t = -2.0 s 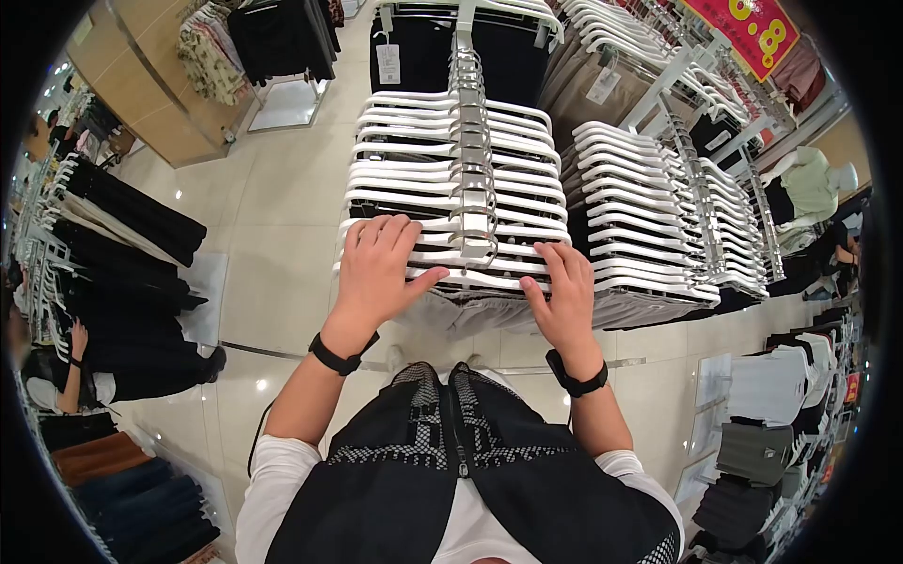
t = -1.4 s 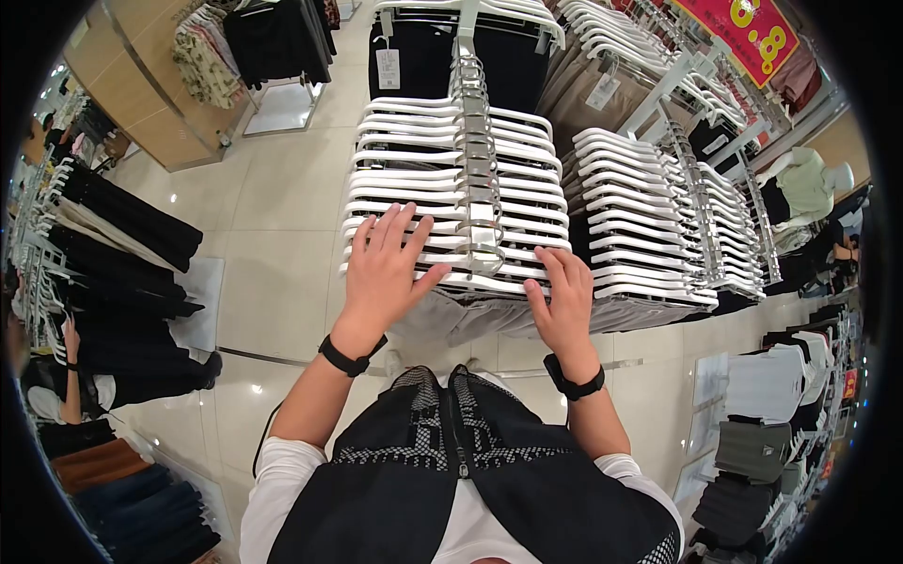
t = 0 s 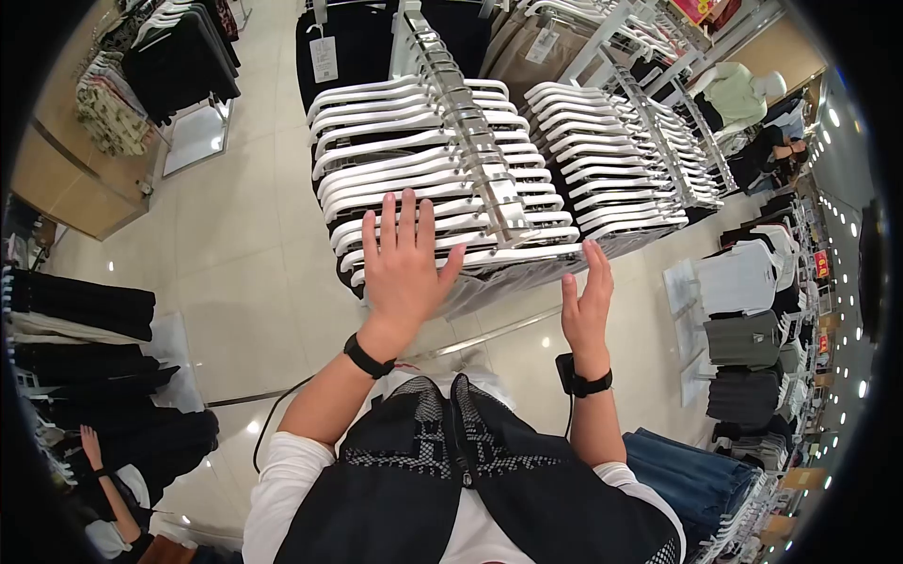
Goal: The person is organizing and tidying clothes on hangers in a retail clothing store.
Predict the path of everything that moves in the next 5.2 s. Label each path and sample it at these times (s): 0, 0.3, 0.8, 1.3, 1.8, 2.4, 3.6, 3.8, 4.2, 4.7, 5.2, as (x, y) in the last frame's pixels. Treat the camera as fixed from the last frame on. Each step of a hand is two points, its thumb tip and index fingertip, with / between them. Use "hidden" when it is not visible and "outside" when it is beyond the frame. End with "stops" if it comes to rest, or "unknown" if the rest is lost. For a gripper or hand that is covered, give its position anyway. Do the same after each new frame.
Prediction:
left hand: (454, 244)/(425, 205) (443, 241)/(427, 208) (538, 317)/(543, 297) (631, 259)/(639, 239) (623, 217)/(629, 203) (617, 220)/(624, 199) (668, 194)/(667, 185) (669, 193)/(667, 188) (668, 189)/(669, 182) (669, 198)/(668, 193) (672, 194)/(673, 187)
right hand: (567, 273)/(587, 242) (599, 281)/(617, 253) (656, 299)/(660, 282) (667, 299)/(671, 285) (695, 230)/(695, 220) (681, 209)/(676, 192) (680, 214)/(679, 200) stops

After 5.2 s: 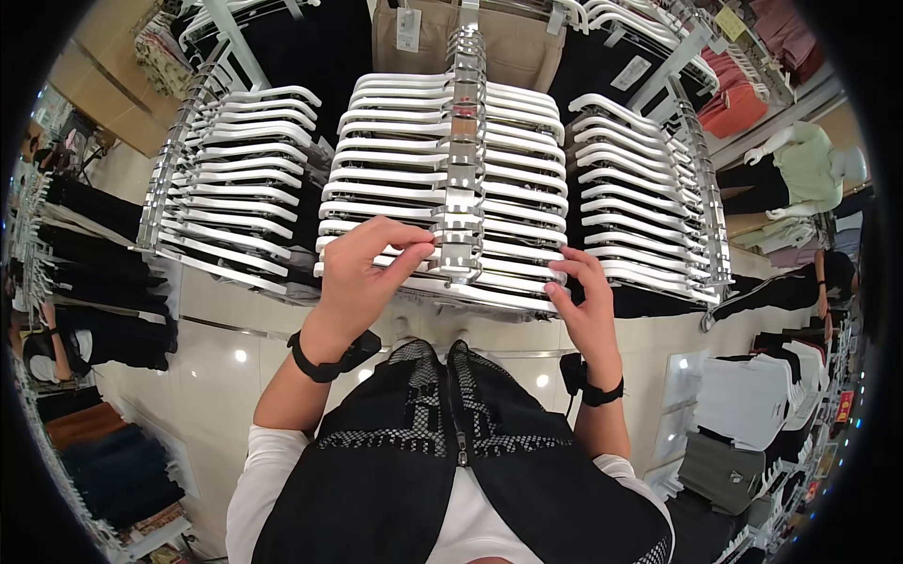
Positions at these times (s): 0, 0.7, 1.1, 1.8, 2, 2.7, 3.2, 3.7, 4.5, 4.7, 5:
grey trousers on white hanger: (451, 289) (451, 289) (451, 289) (451, 289) (451, 289) (444, 289) (431, 293) (406, 313) (368, 342) (364, 342) (347, 341)
black trousers on white hanger: (454, 275) (454, 275) (454, 275) (454, 275) (454, 275) (454, 275) (454, 275) (454, 275) (430, 304) (391, 320) (353, 331)
left hand: (423, 247)/(424, 235) (422, 240)/(432, 216) (417, 242)/(437, 209) (425, 237)/(433, 218) (427, 231)/(432, 218) (385, 264)/(394, 252) (428, 323)/(446, 310) (383, 308)/(402, 299) (324, 323)/(349, 296) (337, 327)/(366, 305) (339, 338)/(365, 313)
right hand: (546, 288)/(555, 267) (546, 288)/(554, 267) (546, 287)/(554, 266) (549, 292)/(553, 270) (549, 292)/(553, 270) (514, 320)/(523, 296) (535, 305)/(531, 290) (512, 330)/(505, 310) (516, 337)/(516, 320) (474, 360)/(471, 346) (429, 383)/(420, 369)

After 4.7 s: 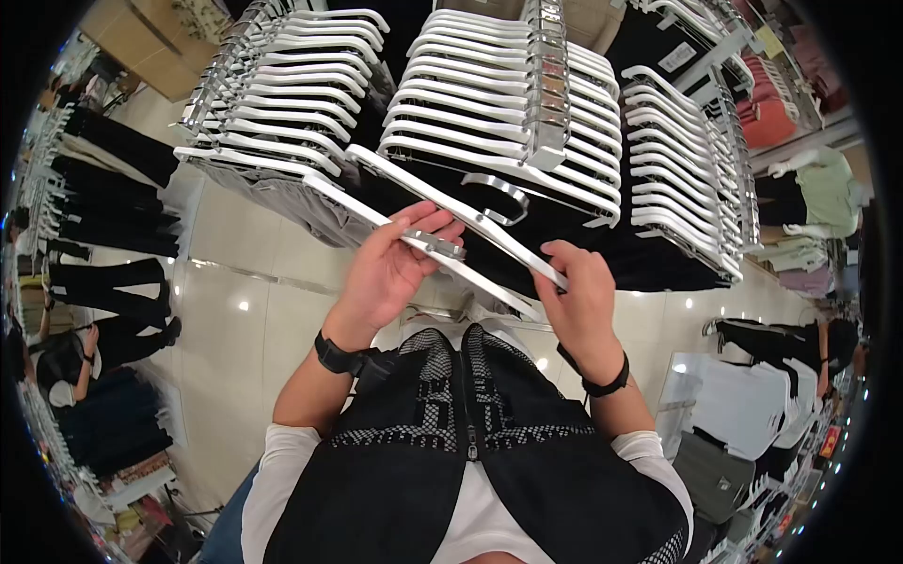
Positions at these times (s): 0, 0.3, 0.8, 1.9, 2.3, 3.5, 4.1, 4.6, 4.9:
grey trousers on white hanger: (420, 247) (390, 249) (410, 266) (456, 281) (449, 253) (452, 245) (454, 256) (460, 257) (451, 261)
black trousers on white hanger: (463, 214) (409, 232) (420, 255) (454, 273) (449, 244) (453, 235) (455, 245) (460, 246) (451, 250)
black trousers on white hanger: (525, 172) (525, 172) (525, 172) (509, 169) (510, 179) (457, 225) (459, 234) (462, 236) (453, 239)
black trousers on white hanger: (531, 155) (531, 155) (531, 155) (531, 155) (531, 155) (521, 156) (508, 186) (475, 224) (466, 229)
left hand: (400, 220)/(431, 204) (397, 235)/(425, 216) (419, 235)/(443, 232) (425, 244)/(445, 249) (432, 216)/(435, 197) (422, 198)/(439, 195) (422, 203)/(444, 200) (433, 208)/(464, 196) (425, 212)/(450, 202)
right hand: (538, 271)/(543, 249) (483, 298)/(481, 276) (468, 312)/(466, 284) (575, 199)/(575, 175) (583, 213)/(582, 176) (577, 194)/(584, 169) (572, 231)/(582, 206) (519, 272)/(525, 252) (517, 280)/(519, 238)

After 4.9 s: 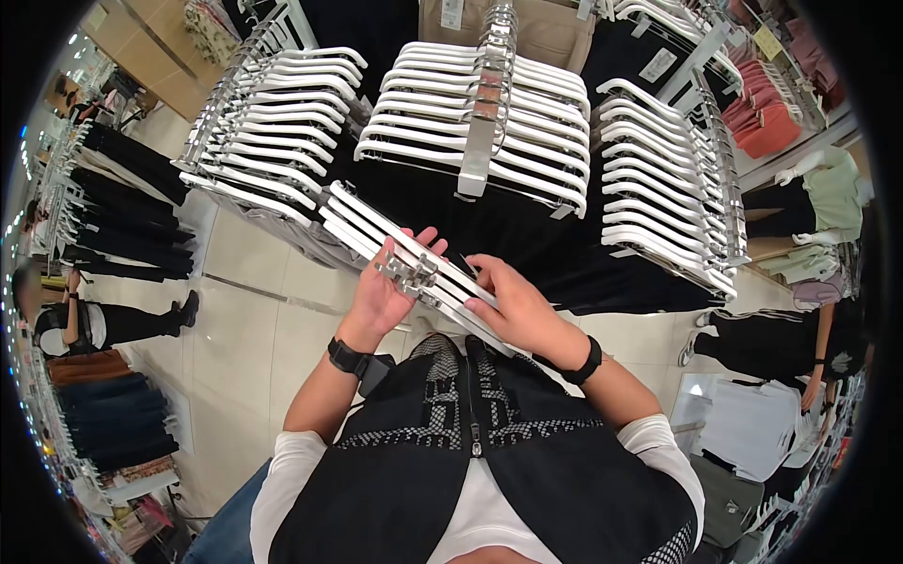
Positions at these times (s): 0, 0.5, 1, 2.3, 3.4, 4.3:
black trousers on white hanger: (416, 264) (413, 268) (421, 266) (414, 272) (455, 228) (470, 194)
black trousers on white hanger: (423, 254) (420, 258) (429, 254) (468, 183) (476, 175) (476, 175)
left hand: (385, 239)/(410, 229) (380, 240)/(400, 225) (397, 243)/(416, 224) (388, 243)/(405, 225) (390, 262)/(405, 240) (379, 275)/(388, 244)
right hand: (470, 303)/(471, 262) (505, 253)/(507, 217) (486, 289)/(486, 255) (521, 208)/(526, 201) (509, 263)/(520, 248) (518, 222)/(530, 221)

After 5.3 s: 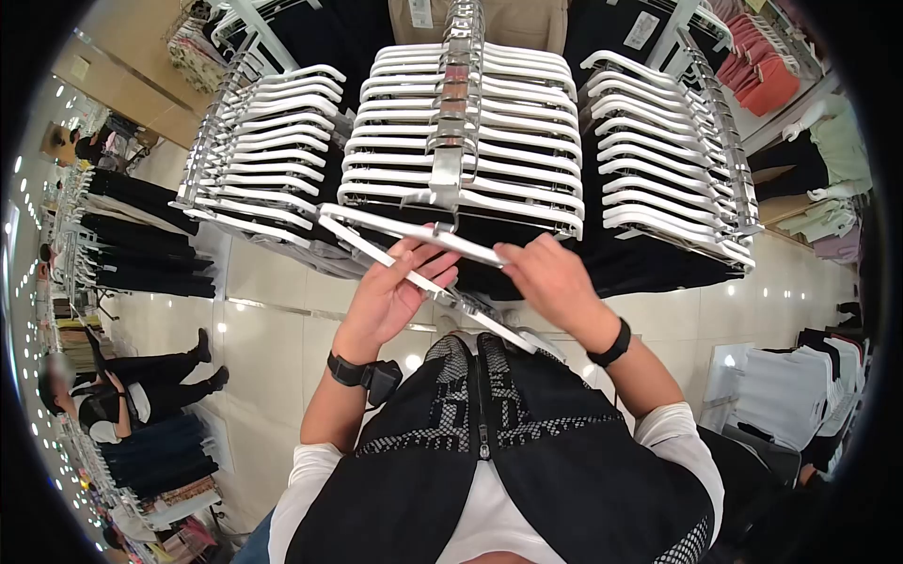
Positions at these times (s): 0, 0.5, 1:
grey trousers on white hanger: (423, 282) (413, 282) (418, 257)
black trousers on white hanger: (430, 235) (449, 203) (452, 208)
left hand: (409, 252)/(430, 228) (365, 249)/(391, 221) (373, 225)/(405, 199)
right hand: (507, 270)/(499, 249) (528, 224)/(516, 208) (503, 295)/(495, 261)

